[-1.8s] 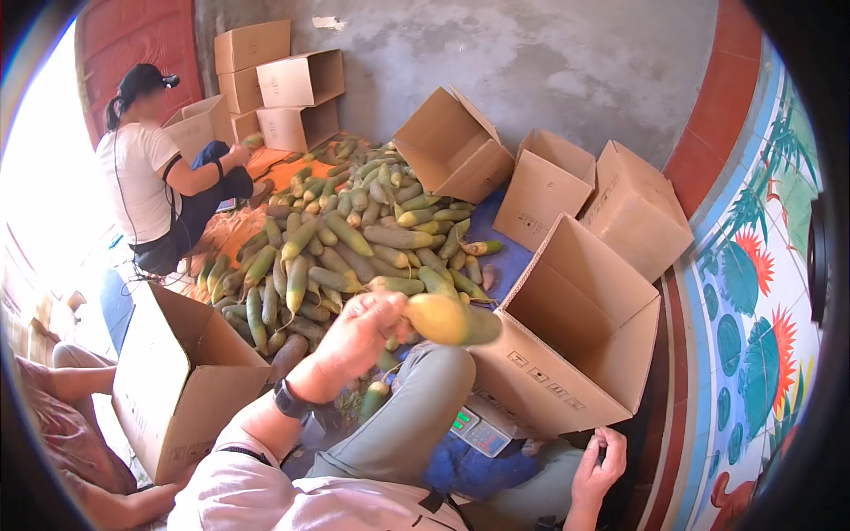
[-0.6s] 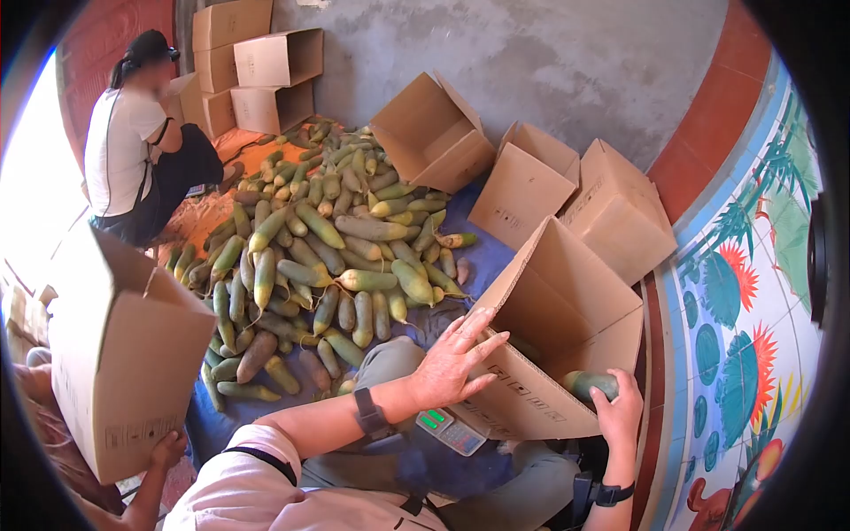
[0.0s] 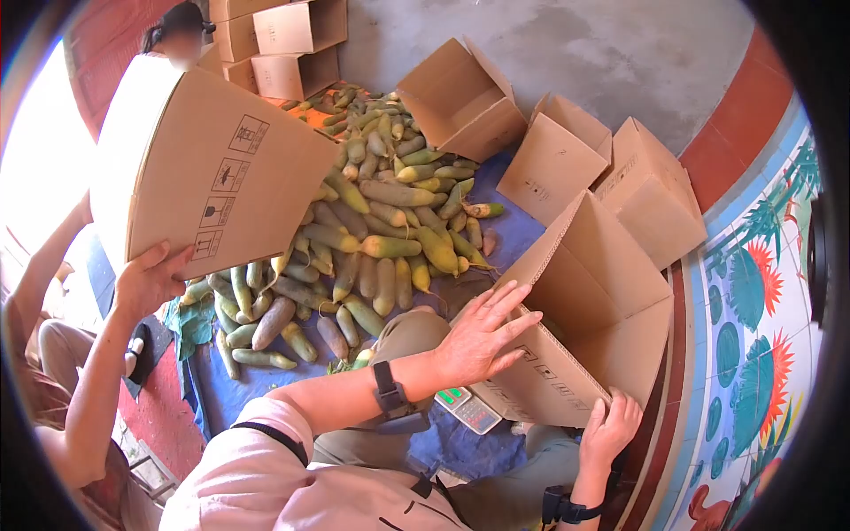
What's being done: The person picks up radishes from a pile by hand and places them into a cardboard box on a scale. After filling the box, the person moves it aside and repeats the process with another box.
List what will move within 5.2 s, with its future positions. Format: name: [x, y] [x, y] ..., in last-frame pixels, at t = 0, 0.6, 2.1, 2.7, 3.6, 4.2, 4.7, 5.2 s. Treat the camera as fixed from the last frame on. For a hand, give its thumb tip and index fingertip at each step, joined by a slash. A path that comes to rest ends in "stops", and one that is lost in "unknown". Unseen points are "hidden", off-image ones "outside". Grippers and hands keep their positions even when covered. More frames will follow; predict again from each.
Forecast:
long green radish with yellow end: hidden [307, 303] [307, 303] [307, 303] [314, 319] [322, 354] [379, 248] [524, 431]
left hand: [515, 353]/[538, 312] [517, 350]/[540, 310] [493, 327]/[494, 274] [301, 293]/[288, 271] [303, 328]/[288, 312] [310, 350]/[294, 355] [291, 263]/[307, 253] [412, 406]/[441, 372]
right hand: [601, 399]/[612, 391] [597, 394]/[614, 389] [602, 452]/[619, 440] [602, 456]/[620, 442] [598, 457]/[613, 445] [599, 461]/[609, 455] [599, 458]/[611, 452] [562, 462]/[602, 445]

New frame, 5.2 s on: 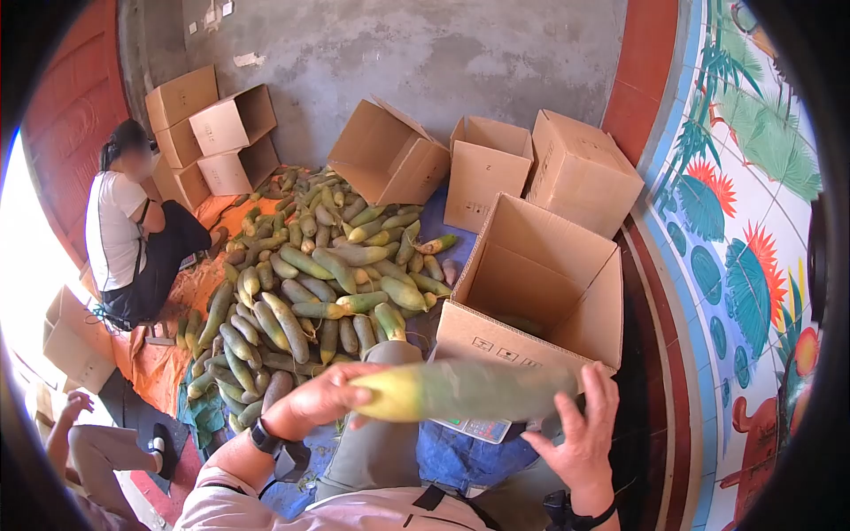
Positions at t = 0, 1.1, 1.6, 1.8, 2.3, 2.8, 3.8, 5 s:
long green radish with yellow end: [458, 392] [561, 333] [554, 336] [520, 320] hidden hidden hidden hidden
green radish with pale end and thin root: [364, 414] [364, 414] [364, 414] [364, 414] [364, 414] [364, 414] [370, 427] [346, 445]
left hand: [366, 395]/[399, 375] [460, 347]/[454, 299] [455, 347]/[451, 301] [454, 345]/[452, 299] [360, 330]/[350, 302] [353, 411]/[350, 408] [386, 406]/[380, 404] [341, 441]/[339, 441]
right hand: [541, 426]/[562, 394] [585, 350]/[583, 315] [569, 322]/[568, 312] [560, 339]/[561, 320] [608, 418]/[615, 403] [593, 423]/[597, 412] [583, 414]/[590, 411] [590, 424]/[594, 417]

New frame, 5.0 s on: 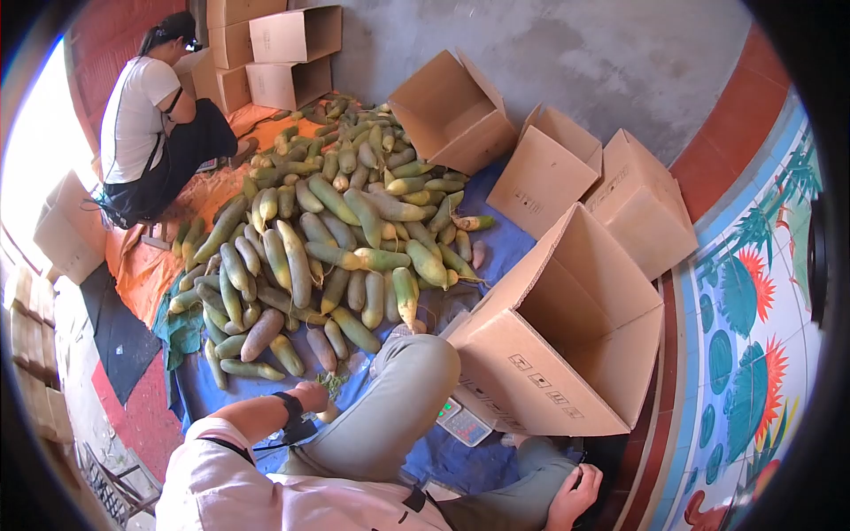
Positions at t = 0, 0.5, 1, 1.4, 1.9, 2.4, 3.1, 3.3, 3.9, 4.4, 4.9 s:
green radish with pale end and thin root: [323, 409] [342, 307] [422, 397] [490, 478] [614, 396] [604, 372] [601, 371] [604, 374] hidden hidden hidden
left hand: [318, 402]/[316, 401] [327, 300]/[323, 322] [377, 327]/[352, 363] [461, 425]/[433, 451] [473, 385]/[486, 334] [476, 386]/[486, 328] [474, 388]/[489, 331] [479, 388]/[491, 332] [476, 393]/[489, 339] [396, 333]/[401, 309] [386, 389]/[388, 385]
right hand: [578, 472]/[583, 465] [579, 472]/[583, 469] [583, 469]/[591, 459] [486, 481]/[542, 442] [610, 434]/[649, 410] [598, 377]/[608, 359] [597, 381]/[606, 362] [595, 383]/[601, 367] [603, 392]/[606, 384] [600, 458]/[616, 443] [587, 469]/[600, 457]

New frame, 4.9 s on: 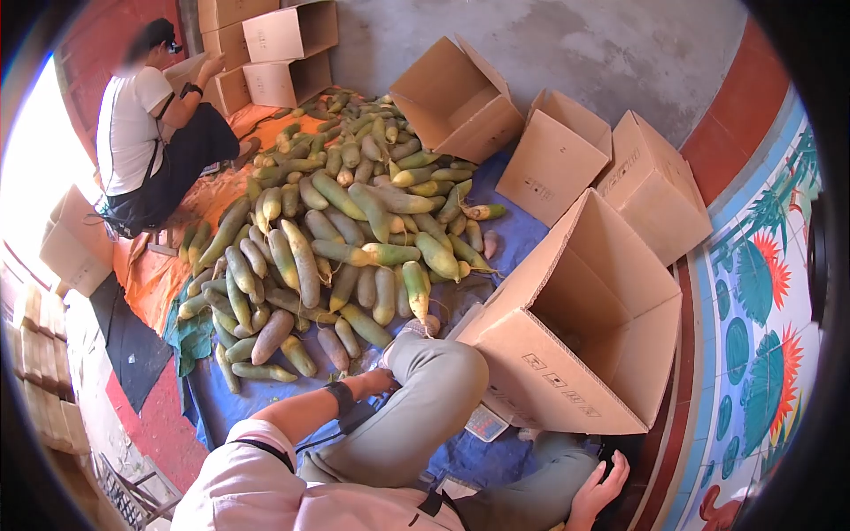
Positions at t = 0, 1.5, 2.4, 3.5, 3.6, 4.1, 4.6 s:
small slender green radish: [263, 373] [263, 373] [263, 373] [263, 373] [256, 370] [263, 376] [351, 320]
left hand: [400, 387]/[402, 382] [399, 394]/[405, 388] [350, 368]/[350, 360] [292, 383]/[295, 375] [293, 384]/[294, 380] [294, 376]/[293, 371] [324, 311]/[326, 304]

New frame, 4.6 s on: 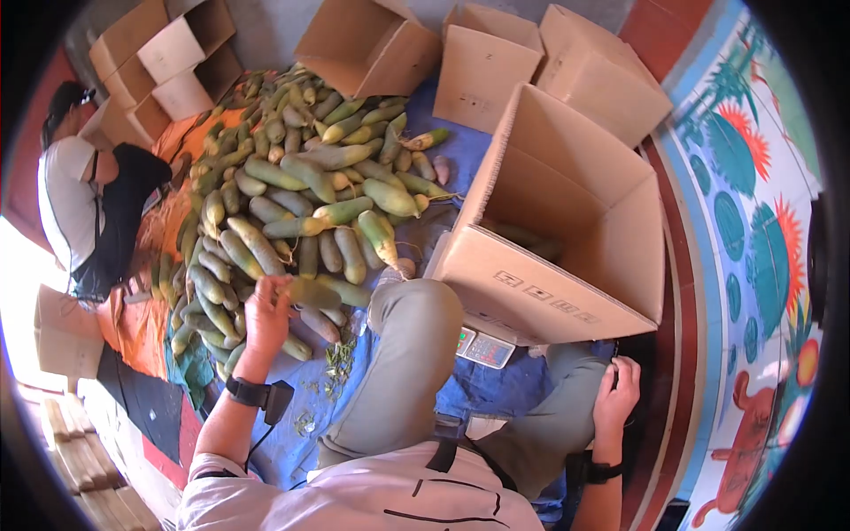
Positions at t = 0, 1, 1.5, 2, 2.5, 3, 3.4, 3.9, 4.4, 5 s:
small slender green radish: [312, 293] [554, 253] hidden hidden hidden hidden hidden hidden hidden hidden
left hand: [285, 294]/[284, 286] [534, 243]/[545, 222] [424, 337]/[434, 313] [404, 389]/[408, 361] [428, 374]/[441, 340] [418, 381]/[426, 348] [413, 367]/[419, 332] [419, 357]/[421, 322] [418, 352]/[414, 317] [322, 332]/[310, 316]
right hand: [613, 369]/[616, 360] [618, 376]/[621, 372] [619, 374]/[622, 372] [612, 365]/[614, 367] [622, 377]/[625, 380] [620, 374]/[622, 376] [616, 370]/[618, 370] [622, 373]/[621, 369] stops

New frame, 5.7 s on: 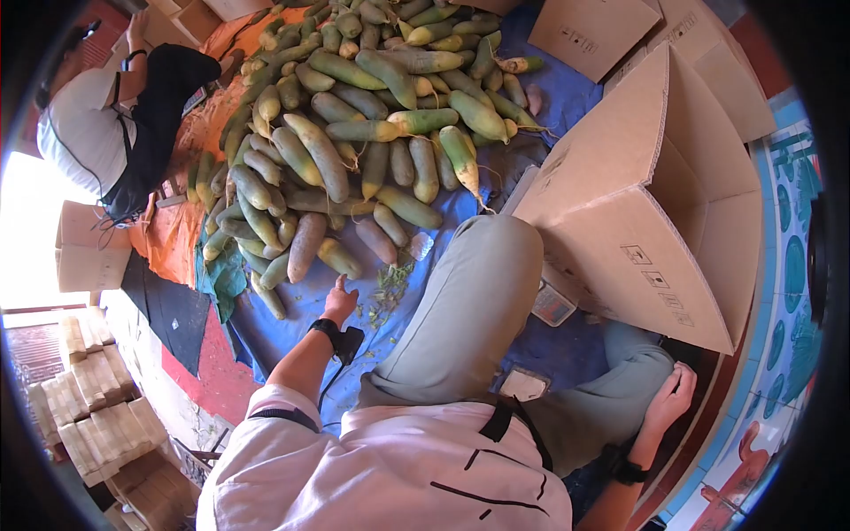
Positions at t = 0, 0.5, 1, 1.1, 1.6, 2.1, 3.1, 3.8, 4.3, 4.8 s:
short olive-green radish: [340, 259] [340, 259] [344, 259] [354, 269] [355, 262] [390, 210] [738, 251] hidden hidden hidden
left hand: [357, 293]/[342, 272] [369, 274]/[350, 257] [374, 271]/[366, 266] [383, 283]/[375, 276] [365, 264]/[365, 255] [380, 233]/[382, 209] [721, 241]/[718, 208] [548, 238]/[559, 225] [519, 285]/[520, 274] [510, 277]/[520, 270]
right hand: [679, 372]/[679, 366] [679, 381]/[678, 379] [680, 379]/[678, 376] [679, 379]/[678, 377] [678, 380]/[677, 375] [678, 380]/[678, 378] stops

